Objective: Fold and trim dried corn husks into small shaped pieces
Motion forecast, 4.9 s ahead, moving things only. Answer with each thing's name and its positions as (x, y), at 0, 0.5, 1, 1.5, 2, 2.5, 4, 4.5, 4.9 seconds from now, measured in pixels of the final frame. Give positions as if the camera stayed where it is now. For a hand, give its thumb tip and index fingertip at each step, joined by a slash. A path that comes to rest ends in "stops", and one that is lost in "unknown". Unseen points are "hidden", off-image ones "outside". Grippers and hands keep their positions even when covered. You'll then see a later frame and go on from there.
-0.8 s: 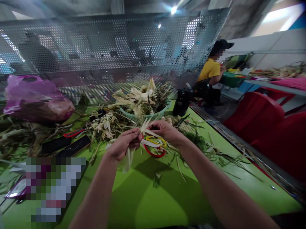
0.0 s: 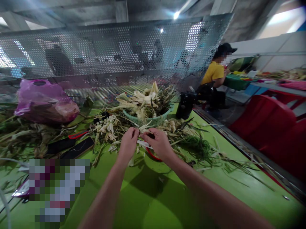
left hand: (138, 131)/(138, 137) (145, 138)/(147, 142) (144, 132)/(145, 136) (141, 129)/(141, 132) (142, 130)/(141, 132) (140, 129)/(139, 132) (145, 142)/(147, 145) (145, 132)/(146, 135) (140, 129)/(141, 131)
right hand: (141, 134)/(146, 139) (148, 132)/(146, 134) (150, 132)/(149, 134) (142, 135)/(146, 138) (148, 127)/(147, 130) (159, 120)/(160, 119) (151, 136)/(148, 138) (147, 134)/(150, 135) (143, 133)/(145, 137)

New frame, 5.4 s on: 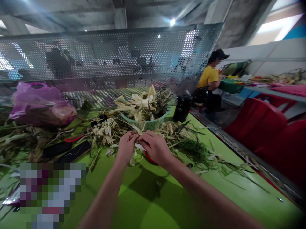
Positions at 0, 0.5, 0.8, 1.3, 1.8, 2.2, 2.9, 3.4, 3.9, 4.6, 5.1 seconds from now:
folded corn husk piece: (140, 133) (143, 133) (144, 134) (143, 134) (143, 134) (143, 133) (143, 134) (143, 135) (141, 136) (142, 136) (138, 142)
left hand: (138, 135)/(140, 137) (144, 137)/(146, 139) (142, 138)/(143, 136) (144, 137)/(144, 137) (143, 136)/(140, 136) (141, 135)/(139, 135) (143, 137)/(139, 136) (144, 139)/(140, 137) (147, 142)/(146, 139) (145, 138)/(142, 136) (143, 136)/(139, 136)
right hand: (140, 141)/(139, 144) (146, 134)/(145, 136) (147, 133)/(147, 134) (146, 134)/(146, 135) (145, 134)/(144, 134) (147, 133)/(146, 133) (148, 132)/(147, 131) (146, 134)/(145, 132) (144, 136)/(143, 136) stops

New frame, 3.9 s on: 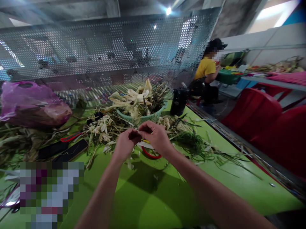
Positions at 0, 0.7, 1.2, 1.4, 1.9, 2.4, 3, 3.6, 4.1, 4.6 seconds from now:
folded corn husk piece: (137, 132) (138, 132) (134, 138) (133, 138) (138, 139) (137, 139) (138, 138) (137, 138) (136, 137) (135, 133)
left hand: (143, 137)/(142, 135) (140, 133)/(137, 132) (138, 132)/(135, 132) (137, 133)/(133, 132) (137, 134)/(134, 131) (135, 134)/(136, 130) (137, 133)/(137, 130) (137, 132)/(136, 129) (133, 129)/(133, 130) (132, 128)/(131, 129)
right hand: (139, 132)/(138, 131) (141, 132)/(139, 132) (141, 131)/(140, 132) (140, 133)/(139, 134) (141, 133)/(139, 133) (140, 133)/(139, 134) (141, 133)/(139, 131) (141, 131)/(138, 130) (144, 128)/(140, 129) (144, 127)/(142, 129)

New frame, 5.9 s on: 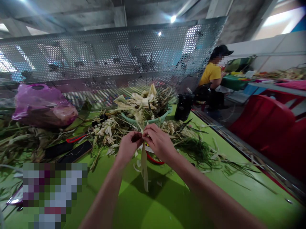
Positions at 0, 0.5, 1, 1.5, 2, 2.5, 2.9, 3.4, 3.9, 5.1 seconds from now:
folded corn husk piece: (143, 145) (143, 145) (143, 145) (142, 144) (141, 144) (141, 143) (142, 136) (142, 138) stops
left hand: (145, 139)/(143, 138) (143, 137)/(142, 136) (141, 138)/(140, 137) (140, 138)/(138, 136) (141, 139)/(140, 136) (139, 138)/(142, 134) (139, 136)/(142, 134) (140, 136)/(143, 135) (140, 136)/(143, 135) (137, 135)/(141, 134)

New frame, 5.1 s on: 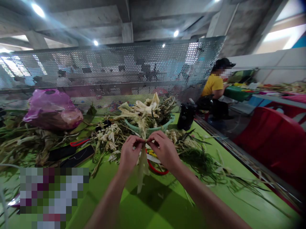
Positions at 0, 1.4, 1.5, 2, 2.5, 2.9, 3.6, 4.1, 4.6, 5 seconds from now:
folded corn husk piece: (144, 148) (140, 142) (141, 142) (140, 143) (148, 140) (149, 142) (135, 141) (131, 140) (128, 141) (126, 140)
red-handled scissors: (154, 168) (154, 168) (154, 168) (154, 168) (154, 168) (154, 168) (154, 168) (154, 168) (150, 161) (161, 153)
flat pale corn husk strip: (153, 159) (153, 159) (153, 159) (153, 159) (153, 159) (153, 159) (153, 159) (140, 163) (150, 170) (150, 170)
left hand: (140, 143)/(143, 142) (138, 138)/(137, 140) (138, 139)/(137, 141) (137, 139)/(137, 141) (147, 142)/(146, 143) (149, 145)/(149, 147) (138, 139)/(136, 140) (132, 136)/(131, 137) (129, 136)/(128, 136) (126, 136)/(126, 136)
right hand: (151, 142)/(148, 142) (150, 142)/(149, 143) (148, 142)/(149, 143) (148, 140)/(149, 141) (149, 140)/(149, 139) (152, 141)/(153, 138) (154, 139)/(154, 134) (145, 165)/(141, 165) (159, 163)/(156, 154) (156, 159)/(153, 144)

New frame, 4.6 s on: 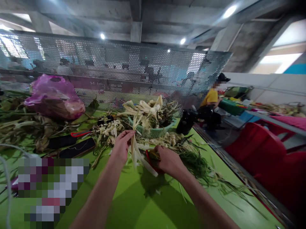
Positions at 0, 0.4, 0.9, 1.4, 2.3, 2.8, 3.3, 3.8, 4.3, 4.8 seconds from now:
folded corn husk piece: (134, 137) (132, 136) (132, 137) (133, 136) (134, 139) (135, 140) (135, 140) (132, 136) (154, 144) (156, 145)
red-handled scissors: (150, 159) (164, 152) (163, 148) (159, 149) (158, 149) (157, 149) (157, 150) (157, 160) (163, 164) (163, 164)
left hand: (135, 132)/(133, 132) (132, 132)/(131, 132) (132, 134)/(132, 132) (133, 134)/(133, 134) (135, 136)/(135, 137) (138, 137)/(136, 139) (138, 136)/(136, 138) (134, 132)/(132, 135) (157, 147)/(154, 149) (157, 148)/(154, 149)
right hand: (159, 161)/(156, 153) (158, 157)/(155, 143) (159, 155)/(156, 138) (157, 154)/(156, 140) (156, 152)/(156, 140) (155, 153)/(154, 140) (156, 153)/(153, 142) (164, 156)/(157, 148) (159, 144)/(161, 146) (162, 145)/(163, 149)

